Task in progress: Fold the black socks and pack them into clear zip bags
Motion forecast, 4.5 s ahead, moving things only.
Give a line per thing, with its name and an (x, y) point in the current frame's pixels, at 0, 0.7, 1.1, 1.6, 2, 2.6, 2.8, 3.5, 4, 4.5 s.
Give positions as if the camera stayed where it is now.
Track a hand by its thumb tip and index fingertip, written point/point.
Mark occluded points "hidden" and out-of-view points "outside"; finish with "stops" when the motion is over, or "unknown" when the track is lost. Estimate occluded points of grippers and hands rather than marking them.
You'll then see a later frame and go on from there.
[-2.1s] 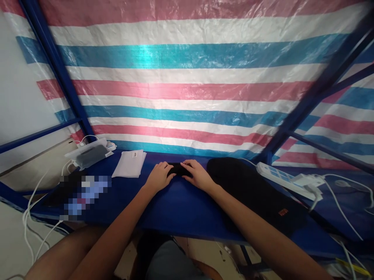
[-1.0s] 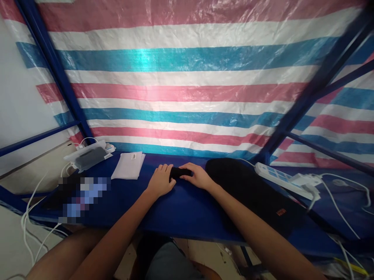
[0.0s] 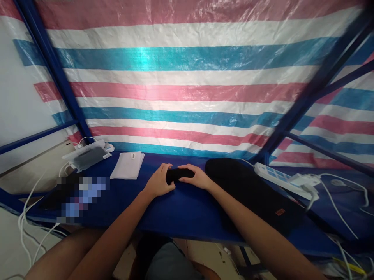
black sock: (179, 175) (180, 167) (182, 166) (179, 171) (183, 173) (179, 169) (179, 173) (174, 175) (176, 175) (188, 157)
frosted zip bag with logo: (127, 166) (127, 166) (126, 164) (159, 155) (170, 165) (171, 159) (168, 160) (163, 161) (163, 160) (173, 160)
left hand: (172, 182)/(173, 167) (157, 165)/(156, 159) (144, 166)/(142, 163) (151, 165)/(158, 159) (156, 168)/(160, 168) (161, 169)/(163, 156) (172, 174)/(178, 167) (167, 171)/(173, 167) (168, 172)/(174, 169) (160, 167)/(164, 164)
right hand: (181, 180)/(178, 168) (184, 173)/(182, 162) (185, 171)/(184, 162) (182, 177)/(180, 165) (180, 180)/(179, 167) (184, 173)/(178, 165) (181, 175)/(174, 167) (178, 179)/(169, 169) (181, 178)/(169, 169) (195, 166)/(186, 157)

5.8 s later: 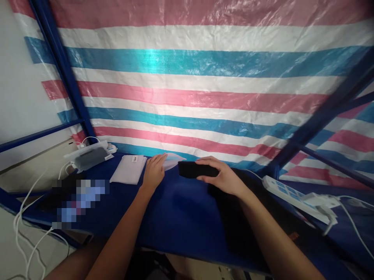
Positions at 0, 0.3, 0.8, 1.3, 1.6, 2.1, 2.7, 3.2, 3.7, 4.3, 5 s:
black sock: (197, 170) (182, 166) (178, 173) (181, 175) (180, 176) (180, 174) (172, 168) (166, 169) (163, 170) (170, 170) (174, 170)
frosted zip bag with logo: (171, 161) (163, 163) (168, 170) (168, 170) (168, 172) (173, 176) (168, 169) (164, 169) (164, 170) (168, 170) (174, 169)
left hand: (160, 167)/(169, 154) (168, 174)/(176, 157) (175, 181)/(175, 163) (171, 186)/(174, 165) (168, 181)/(173, 166) (171, 180)/(179, 172) (160, 167)/(162, 162) (178, 180)/(181, 172) (175, 178)/(174, 177) (166, 172)/(167, 170) (167, 177)/(170, 177)
right hand: (198, 176)/(195, 163) (183, 171)/(181, 162) (186, 177)/(176, 171) (181, 178)/(179, 172) (180, 180)/(177, 171) (184, 176)/(180, 170) (181, 177)/(178, 167) (181, 174)/(179, 170) (181, 176)/(181, 171) (185, 172)/(185, 166) (185, 175)/(180, 175)

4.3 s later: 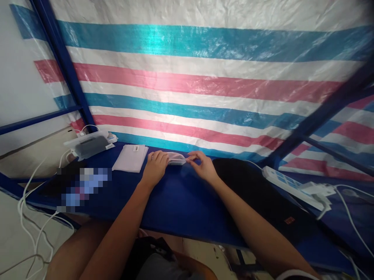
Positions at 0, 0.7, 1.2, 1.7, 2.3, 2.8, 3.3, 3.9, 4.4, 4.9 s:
frosted zip bag with logo: (172, 159) (177, 159) (173, 155) (108, 142) (102, 149) (99, 152) stops
black sock with orange label: (257, 198) (257, 198) (257, 198) (257, 198) (256, 195) (167, 183) (177, 198) (172, 184) (183, 199) (185, 183)
left hand: (170, 161)/(170, 159) (170, 166)/(172, 167) (162, 152)/(161, 154) (95, 137)/(93, 138) (95, 140)/(93, 136) (171, 234)/(173, 217) (153, 221)/(165, 220) (157, 171)/(154, 170) (179, 242)/(183, 217) (178, 179)/(177, 176)
right hand: (188, 161)/(188, 156) (187, 164)/(183, 164) (191, 159)/(189, 150) (211, 173)/(215, 168) (226, 167)/(222, 161) (204, 234)/(190, 206) (226, 219)/(217, 214) (188, 173)/(187, 170) (175, 181)/(170, 167) (178, 176)/(173, 169)

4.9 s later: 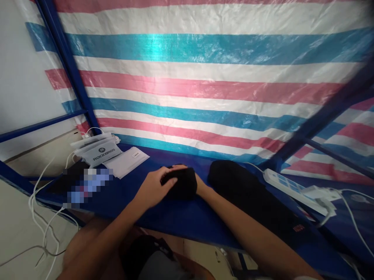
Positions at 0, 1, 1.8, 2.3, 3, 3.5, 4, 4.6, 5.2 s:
black sock with orange label: (181, 184) (177, 154) (176, 168) (176, 170) (177, 172) (177, 173) (178, 174) (179, 177) (177, 173)
left hand: (174, 180)/(173, 177) (171, 165)/(176, 162) (171, 170)/(171, 168) (173, 179)/(174, 171) (173, 173)/(172, 172) (175, 175)/(174, 170) (175, 180)/(174, 167) (175, 182)/(172, 169) (175, 177)/(172, 164)
right hand: (175, 177)/(170, 170) (188, 166)/(182, 161) (182, 173)/(176, 168) (181, 178)/(180, 169) (181, 178)/(180, 170) (183, 172)/(179, 166) (180, 179)/(178, 168) (184, 171)/(178, 169) (184, 172)/(180, 166)

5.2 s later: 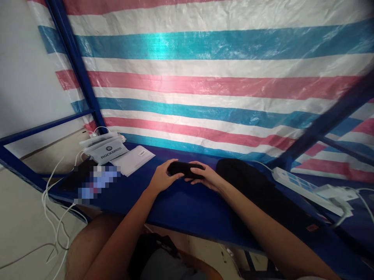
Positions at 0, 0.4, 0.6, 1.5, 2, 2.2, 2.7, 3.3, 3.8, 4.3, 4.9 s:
black sock with orange label: (185, 170) (183, 168) (190, 162) (188, 165) (188, 165) (188, 165) (185, 171) (186, 172) (184, 172) (185, 175) (192, 164)
frosted zip bag: (135, 159) (135, 159) (135, 159) (134, 159) (135, 159) (134, 159) (171, 160) (176, 156) (177, 157) (172, 158) (177, 156)
left hand: (182, 174)/(178, 161) (178, 169)/(176, 161) (157, 161)/(153, 156) (155, 162)/(151, 159) (153, 162)/(149, 159) (154, 162)/(149, 159) (166, 165)/(171, 157) (176, 168)/(182, 162) (173, 165)/(176, 163) (178, 168)/(182, 167) (163, 160)/(165, 159)
right hand: (192, 170)/(187, 164) (189, 177)/(187, 163) (192, 169)/(192, 158) (191, 171)/(191, 160) (191, 171)/(190, 161) (191, 171)/(191, 161) (189, 178)/(186, 164) (190, 177)/(181, 164) (188, 179)/(179, 166) (187, 181)/(177, 168) (196, 169)/(189, 158)

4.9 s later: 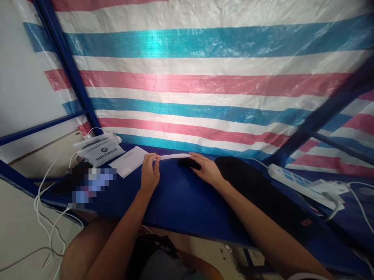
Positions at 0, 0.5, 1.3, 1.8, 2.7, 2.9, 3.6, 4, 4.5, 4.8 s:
black sock with orange label: (189, 163) (190, 166) (185, 172) (186, 165) (187, 169) (185, 170) (184, 169) (183, 166) (173, 163) (168, 163)
frosted zip bag: (174, 156) (175, 159) (168, 157) (168, 161) (175, 168) (172, 167) (176, 168) (177, 164) (172, 162) (173, 162)
left hand: (160, 160)/(162, 159) (171, 167)/(175, 161) (158, 163)/(165, 156) (169, 172)/(178, 156) (180, 180)/(182, 162) (174, 176)/(179, 163) (177, 174)/(184, 168) (177, 169)/(180, 164) (184, 177)/(188, 169) (183, 176)/(185, 171)
right hand: (193, 168)/(186, 157) (194, 170)/(186, 157) (191, 179)/(185, 167) (188, 171)/(189, 161) (187, 175)/(186, 166) (185, 178)/(184, 164) (186, 173)/(181, 166) (187, 170)/(183, 160) (189, 170)/(183, 166) (187, 173)/(181, 172)

